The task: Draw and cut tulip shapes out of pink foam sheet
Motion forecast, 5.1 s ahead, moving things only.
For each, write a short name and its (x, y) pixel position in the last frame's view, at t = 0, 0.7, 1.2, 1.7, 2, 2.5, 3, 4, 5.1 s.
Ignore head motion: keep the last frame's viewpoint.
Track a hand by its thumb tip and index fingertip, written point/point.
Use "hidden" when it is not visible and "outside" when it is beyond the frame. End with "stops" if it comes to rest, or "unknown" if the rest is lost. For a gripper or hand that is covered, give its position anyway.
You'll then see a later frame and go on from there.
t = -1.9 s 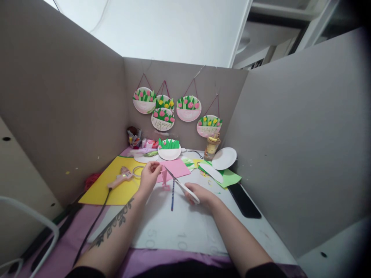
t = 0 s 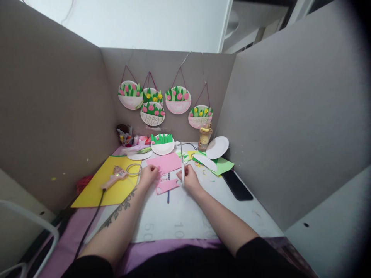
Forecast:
white-handled scissors: (183, 165) (184, 165) (191, 166) (193, 173) stops
blue pencil: (168, 191) (168, 191) (168, 191) (168, 191) (167, 194) (181, 173) (183, 173) stops
small pink foam strip: (168, 186) (168, 186) (171, 185) (164, 170) (160, 168) (167, 183) (171, 171) (171, 178) (170, 181)
left hand: (159, 167)/(157, 172) (156, 169)/(156, 170) (169, 189)/(171, 184) (164, 172)/(165, 167) (159, 168)/(156, 163) (172, 178)/(174, 180) (168, 177)/(167, 176) (168, 173)/(167, 167) (168, 182)/(172, 181)
right hand: (178, 173)/(184, 173) (179, 172)/(186, 171) (194, 174)/(197, 170) (178, 178)/(175, 175) (169, 191)/(167, 191) (174, 175)/(175, 176) unknown

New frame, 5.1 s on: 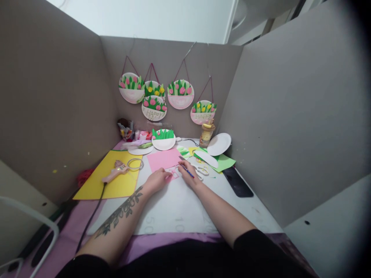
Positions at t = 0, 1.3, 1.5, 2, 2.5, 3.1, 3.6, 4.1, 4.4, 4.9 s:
left hand: (169, 177)/(173, 176) (168, 179)/(170, 178) (168, 179)/(170, 179) (168, 180)/(170, 178) (168, 180)/(170, 179) (169, 179)/(169, 180) (169, 179)/(167, 182) (168, 180)/(168, 181) stops
right hand: (180, 165)/(179, 164) (174, 168)/(178, 170) (173, 168)/(178, 171) (173, 169)/(177, 171) (172, 170)/(177, 171) (172, 171)/(177, 173) (174, 172)/(178, 173) (174, 170)/(179, 171) stops

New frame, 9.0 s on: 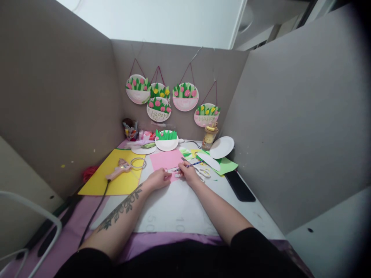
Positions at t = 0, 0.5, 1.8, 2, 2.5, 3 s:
blue pencil: (189, 166) (189, 167) (180, 165) stops
small pink foam strip: (173, 178) (171, 177) (166, 175) stops
left hand: (170, 181)/(170, 181) (167, 179)/(170, 177) (163, 178)/(164, 175) (162, 178)/(163, 177) stops
right hand: (178, 164)/(181, 169) (181, 162)/(181, 168) (168, 169)/(173, 171) stops

